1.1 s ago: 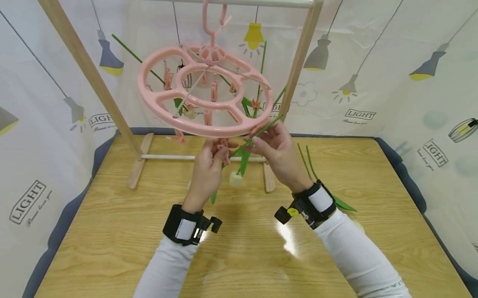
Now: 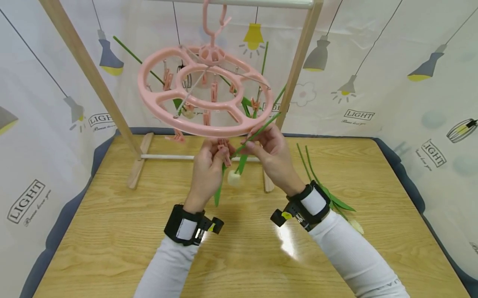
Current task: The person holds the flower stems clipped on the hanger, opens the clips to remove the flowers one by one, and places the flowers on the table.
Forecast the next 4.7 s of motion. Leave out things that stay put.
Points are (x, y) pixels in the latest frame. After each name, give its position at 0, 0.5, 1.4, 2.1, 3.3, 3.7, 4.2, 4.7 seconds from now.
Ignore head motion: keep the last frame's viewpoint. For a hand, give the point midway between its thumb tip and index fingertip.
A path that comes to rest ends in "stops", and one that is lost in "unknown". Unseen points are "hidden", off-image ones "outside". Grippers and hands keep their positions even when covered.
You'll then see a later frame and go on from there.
white tulip with green stem: (239, 150) (240, 150) (257, 153) (282, 149) (332, 139) (345, 141) (358, 150) (359, 168)
left hand: (229, 144) (227, 144) (224, 143) (219, 142) (214, 140) stops
right hand: (249, 139) (248, 139) (261, 135) (284, 128) (332, 106) (339, 110) (347, 120) (344, 140)

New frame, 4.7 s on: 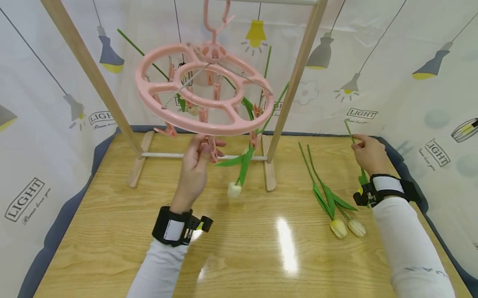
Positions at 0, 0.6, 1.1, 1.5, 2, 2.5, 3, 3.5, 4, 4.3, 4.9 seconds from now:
white tulip with green stem: (361, 168) (348, 179) (342, 178) (338, 179) (334, 184) (335, 184) (348, 195) stops
white tulip with green stem: (253, 145) (253, 145) (253, 145) (253, 145) (253, 145) (253, 145) (253, 145) (253, 145) (261, 143) (265, 143) (257, 145)
left hand: (216, 140) (216, 138) (217, 139) (217, 140) (217, 140) (217, 140) (217, 139) (217, 138) (216, 140) (218, 141) (236, 150)
right hand: (347, 139) (334, 151) (328, 157) (324, 164) (320, 167) (320, 167) (309, 141) (277, 132) (265, 129) (266, 130) (255, 139)

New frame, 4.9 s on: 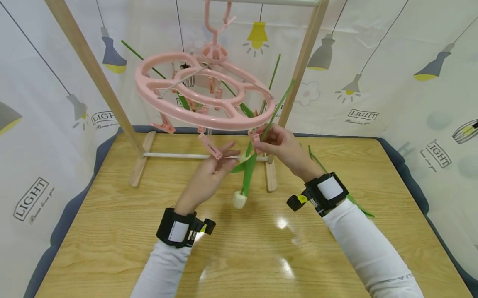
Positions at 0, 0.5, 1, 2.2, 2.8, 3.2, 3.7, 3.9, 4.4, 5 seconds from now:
white tulip with green stem: (258, 145) (256, 144) (251, 147) (242, 147) (245, 148) (245, 147) (243, 148) (242, 148) (243, 147) (252, 151)
left hand: (238, 150) (240, 148) (246, 139) (235, 142) (238, 143) (238, 143) (236, 147) stops
right hand: (256, 139) (252, 146) (244, 153) (259, 137) (261, 129) (258, 131) (255, 134) (253, 136) (252, 136) (260, 133)

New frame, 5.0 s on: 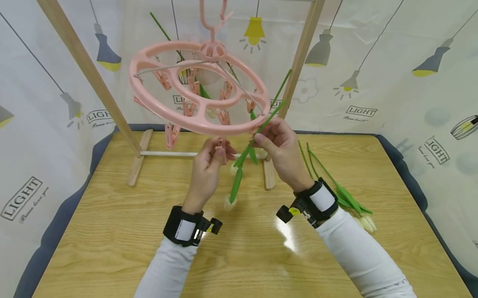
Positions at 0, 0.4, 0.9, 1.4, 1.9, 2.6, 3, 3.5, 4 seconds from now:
white tulip with green stem: (247, 150) (255, 149) (276, 139) (293, 138) (319, 135) (356, 135) (371, 143) (377, 165) (378, 170)
left hand: (230, 144) (227, 142) (224, 141) (223, 141) (221, 142) (218, 142) stops
right hand: (257, 131) (265, 126) (287, 117) (306, 111) (328, 101) (359, 98) (367, 108) (362, 128) (363, 135)

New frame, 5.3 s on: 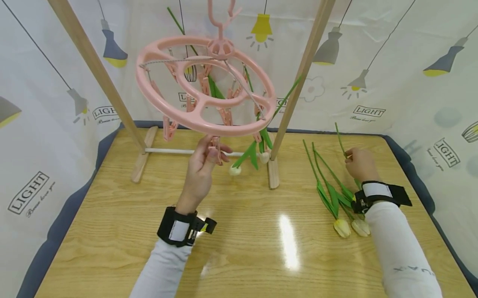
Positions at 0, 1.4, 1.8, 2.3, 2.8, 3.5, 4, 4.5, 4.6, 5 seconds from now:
white tulip with green stem: (356, 178) (341, 181) (343, 183) hidden hidden (352, 189) stops
white tulip with green stem: (265, 127) (265, 127) (265, 127) (265, 127) (265, 127) (265, 134) (262, 138) (261, 138) (259, 138) (256, 140)
left hand: (221, 143) (224, 144) (225, 139) (223, 137) (220, 135) (206, 131) (204, 136) (201, 133) (209, 135) (236, 144)
right hand: (342, 156) (328, 168) (328, 167) (312, 152) (277, 140) (255, 140) (251, 144) (247, 147) (244, 147) (242, 148)

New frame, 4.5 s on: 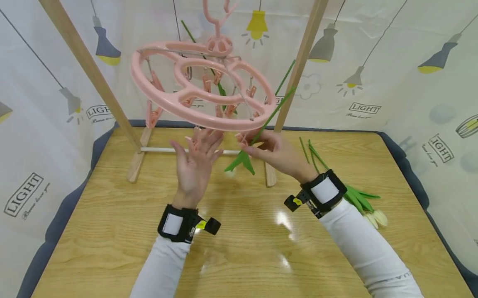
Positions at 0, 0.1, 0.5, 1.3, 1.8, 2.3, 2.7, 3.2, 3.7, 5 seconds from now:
white tulip with green stem: (257, 137) (255, 136) (251, 139) (245, 146) (243, 148) (244, 148) (245, 148) (245, 147) (243, 146) (247, 151)
left hand: (196, 132) (205, 134) (232, 143) (237, 146) (231, 141) (234, 145) (235, 146) (233, 144) stops
right hand: (243, 146) (241, 146) (238, 146) (260, 133) (260, 132) (263, 127) (260, 130) (259, 132) (257, 132) (260, 130)

